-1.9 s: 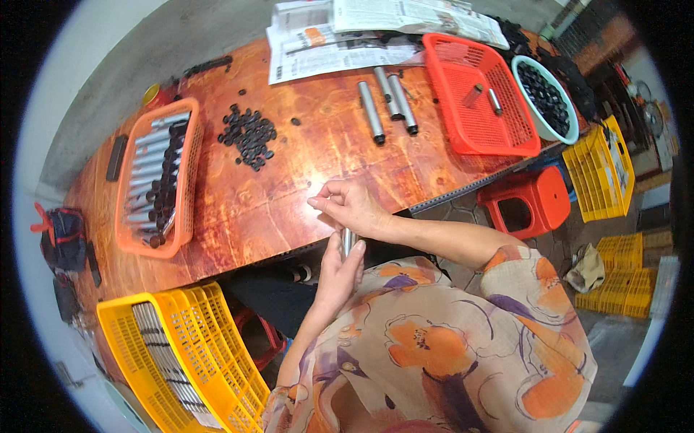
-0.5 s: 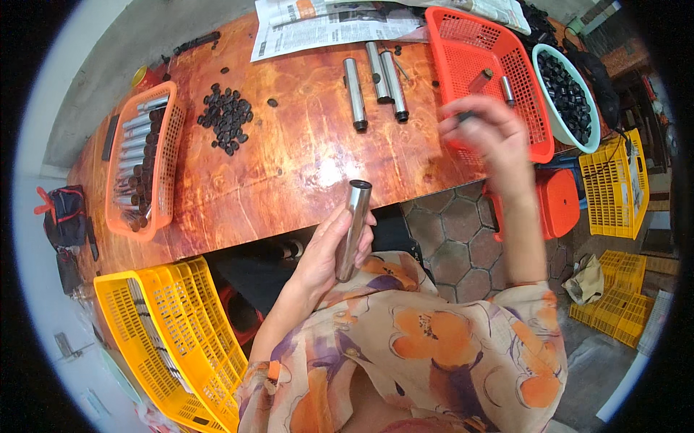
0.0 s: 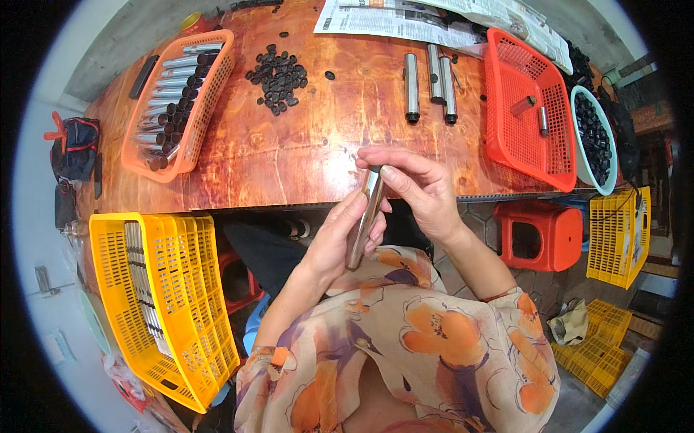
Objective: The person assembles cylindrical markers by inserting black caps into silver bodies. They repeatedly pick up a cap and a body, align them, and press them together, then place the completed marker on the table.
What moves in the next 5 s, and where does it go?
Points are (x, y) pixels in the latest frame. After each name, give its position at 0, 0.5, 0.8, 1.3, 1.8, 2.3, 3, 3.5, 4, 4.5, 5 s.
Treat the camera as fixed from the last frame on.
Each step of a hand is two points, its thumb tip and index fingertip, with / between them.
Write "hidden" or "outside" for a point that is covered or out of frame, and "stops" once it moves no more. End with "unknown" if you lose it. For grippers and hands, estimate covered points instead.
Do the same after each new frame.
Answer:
silver metal tube: (364, 216) (373, 232) (381, 210) (352, 170) (387, 76) (392, 78) stops
round black end cap: (375, 168) (361, 155) (354, 148) (343, 139) hidden hidden hidden hidden hidden hidden hidden
long black plastic insert: hidden hidden hidden hidden hidden hidden hidden hidden (406, 3) (421, 171) (397, 178)
left hand: (358, 191)/(388, 207) (389, 244)/(389, 209) (376, 224)/(370, 203) (367, 180)/(364, 171) (342, 193)/(336, 174) (341, 202)/(342, 191) (346, 202)/(349, 198) (333, 190)/(335, 187) (333, 192)/(334, 186) (159, 162)/(153, 153) (119, 169)/(109, 162)
right hand: (390, 170)/(372, 159) (373, 260)/(333, 220) (358, 154)/(345, 177) (365, 215)/(364, 176) (378, 104)/(391, 78) (453, 104)/(459, 104) (524, 90)/(525, 89) (454, 29)/(456, 28) outside (423, 138)/(405, 140) (395, 145)/(376, 153)

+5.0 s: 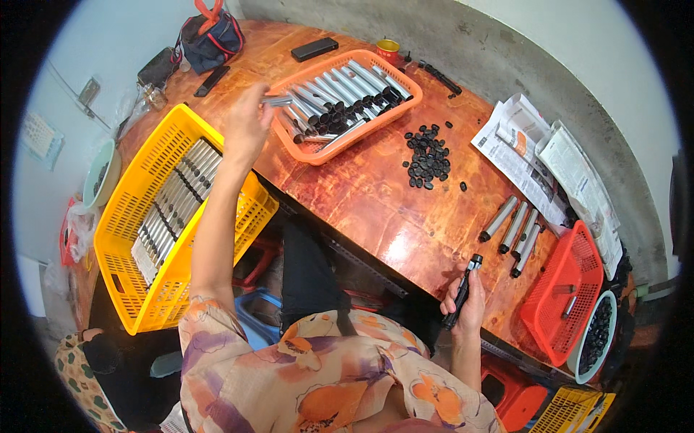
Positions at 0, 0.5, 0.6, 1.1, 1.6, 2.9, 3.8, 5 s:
long black plastic insert: (462, 292) (466, 246) (470, 253) (449, 248) (437, 250) (414, 263) (419, 258) (453, 254)
silver metal tube: (273, 102) (411, 220) (415, 223) (400, 234) (402, 236) (396, 223) (387, 218) (419, 230)
left hand: (268, 105)/(266, 90) (364, 215)/(362, 181) (374, 212)/(373, 180) (417, 211)/(424, 204) (404, 201)/(417, 214) (389, 191)/(394, 203) (399, 186)/(396, 207) (418, 206)/(426, 216)
right hand: (477, 270)/(461, 266) (474, 225)/(447, 214) (466, 237)/(447, 223) (432, 255)/(443, 238) (441, 259)/(426, 270) (416, 263)/(403, 272) (497, 259)/(483, 219) (462, 240)/(456, 237)

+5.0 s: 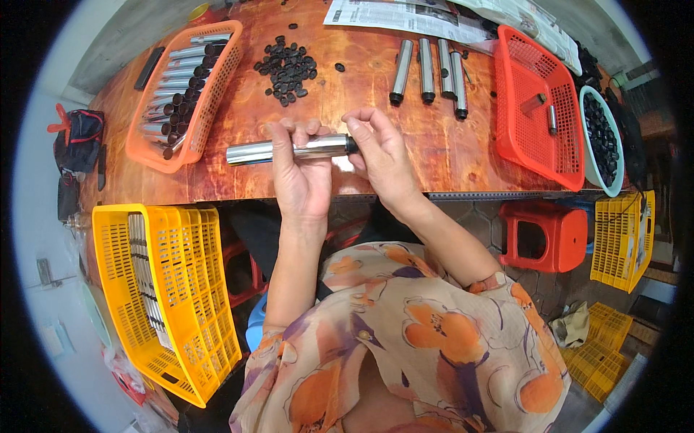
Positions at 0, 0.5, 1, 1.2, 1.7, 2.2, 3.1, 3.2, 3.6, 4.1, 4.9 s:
long black plastic insert: (350, 144) (356, 143) (362, 148) (361, 153) (360, 163) hidden hidden hidden hidden hidden hidden
silver metal tube: (287, 150) (291, 152) (300, 156) (300, 162) (310, 145) (337, 152) (323, 174) (327, 175) (328, 170) (333, 163) (336, 165)
small black oval button: (339, 67) (339, 67) (339, 67) (339, 67) (339, 67) (339, 67) (339, 67) (339, 67) (333, 95) (322, 149) (333, 149)
left hand: (265, 131)/(285, 131) (268, 127)/(286, 129) (271, 134)/(299, 147) (280, 145)/(309, 159) (277, 132)/(313, 133) (316, 133)/(350, 128) (310, 159)/(331, 152) (312, 160)/(331, 150) (309, 159)/(332, 157) (320, 152)/(330, 135) (319, 150)/(335, 136)
right hand: (352, 123)/(348, 124) (353, 117)/(348, 124) (369, 121)/(360, 118) (369, 131)/(356, 128) (373, 148)/(364, 149) (530, 131)/(523, 131) (381, 60)/(383, 55) (350, 70)/(354, 58) (340, 92)/(340, 88) (333, 146)/(328, 140) (343, 160)/(339, 142)

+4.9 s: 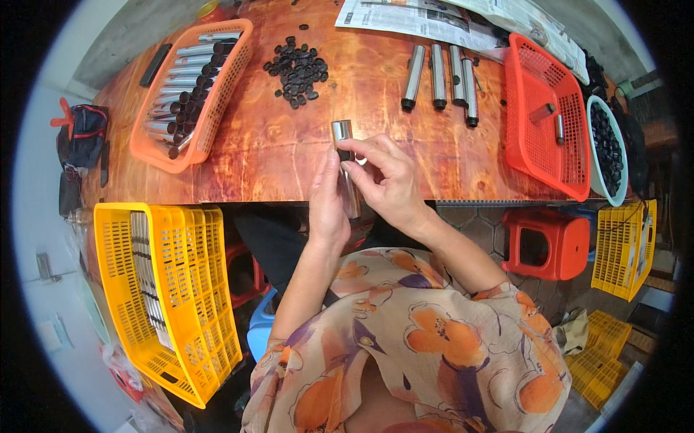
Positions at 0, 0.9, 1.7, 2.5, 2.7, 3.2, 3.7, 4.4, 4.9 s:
silver metal tube: (347, 170) (354, 173) (358, 176) (367, 179) (369, 178) (383, 198) (380, 215) (379, 208) (375, 231)
small black oval button: (346, 155) (351, 156) (359, 157) (366, 163) (368, 162) hidden hidden hidden hidden
left hand: (330, 154)/(346, 141) (337, 153)/(362, 150) (345, 153)/(367, 144) (353, 160)/(378, 146) (359, 159)/(379, 142) (369, 172)/(394, 171) (372, 183)/(401, 196) (387, 219)/(389, 208) (385, 210)/(386, 218)
right hand: (354, 165)/(351, 147) (364, 158)/(367, 145) (363, 158)/(375, 115) (375, 166)/(362, 126) (375, 165)/(364, 121) (378, 163)/(370, 154) (375, 163)/(382, 178) (367, 174)/(379, 179) (338, 171)/(350, 161)

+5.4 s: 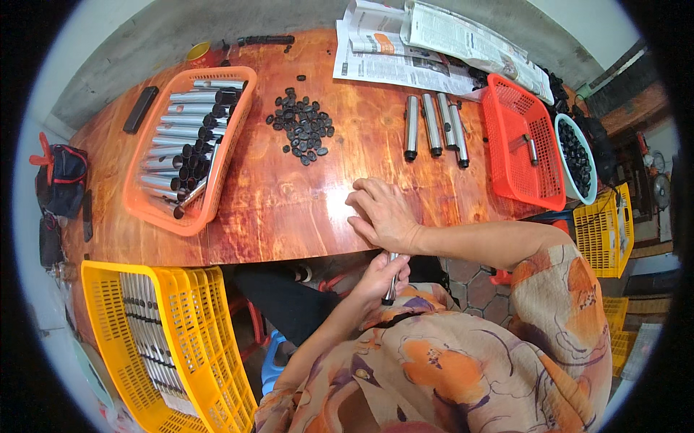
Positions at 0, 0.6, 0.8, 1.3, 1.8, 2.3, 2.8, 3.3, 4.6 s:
silver metal tube: (391, 275) (397, 270) (393, 270) (385, 276) (400, 267) (407, 256) (432, 245) (432, 254) hidden
left hand: (407, 255)/(405, 262) (413, 260)/(408, 272) (410, 260)/(405, 275) (397, 260)/(398, 264) (384, 237)/(416, 253) (392, 236)/(415, 238) (434, 241)/(436, 223) (432, 242)/(437, 237) (426, 246)/(420, 248)
right hand: (356, 221)/(355, 202) (352, 229)/(347, 210) (351, 230)/(347, 212) (356, 218)/(361, 207) (411, 222)/(409, 201) (566, 158)/(566, 150) (575, 143)/(575, 141) (458, 208)/(439, 216) (419, 239)/(385, 230)

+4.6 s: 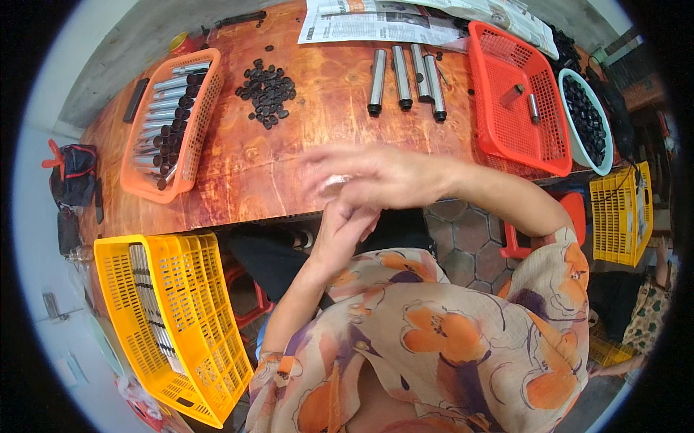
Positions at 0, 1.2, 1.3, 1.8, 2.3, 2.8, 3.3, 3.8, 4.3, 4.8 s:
silver metal tube: hidden (335, 174) (334, 182) (321, 184) (334, 181) (337, 181) (342, 172) (329, 180) stops
round black end cap: hidden (323, 141) (316, 140) (314, 169) (334, 168) (340, 169) (348, 157) (332, 169) stops
short metal punch rod: (512, 95) (512, 95) (512, 95) (490, 104) (455, 119) (399, 145) (401, 112) (338, 140) stops
left hand: (376, 205)/(375, 208) (314, 150)/(344, 159) (307, 148)/(338, 159) (312, 174)/(332, 177) (333, 179)/(346, 179) (348, 175)/(354, 172) (359, 174)/(341, 183) (333, 180)/(339, 174) (328, 184)/(342, 183) (333, 182)/(342, 181)
right hand: (341, 194)/(315, 186) (355, 217)/(350, 170) (366, 215)/(359, 173) (496, 91)/(498, 89) (504, 82)/(509, 74) (368, 82)/(365, 86) (366, 51)/(390, 76) (316, 67)/(348, 99) (311, 74)/(341, 99) (313, 75)/(343, 102)

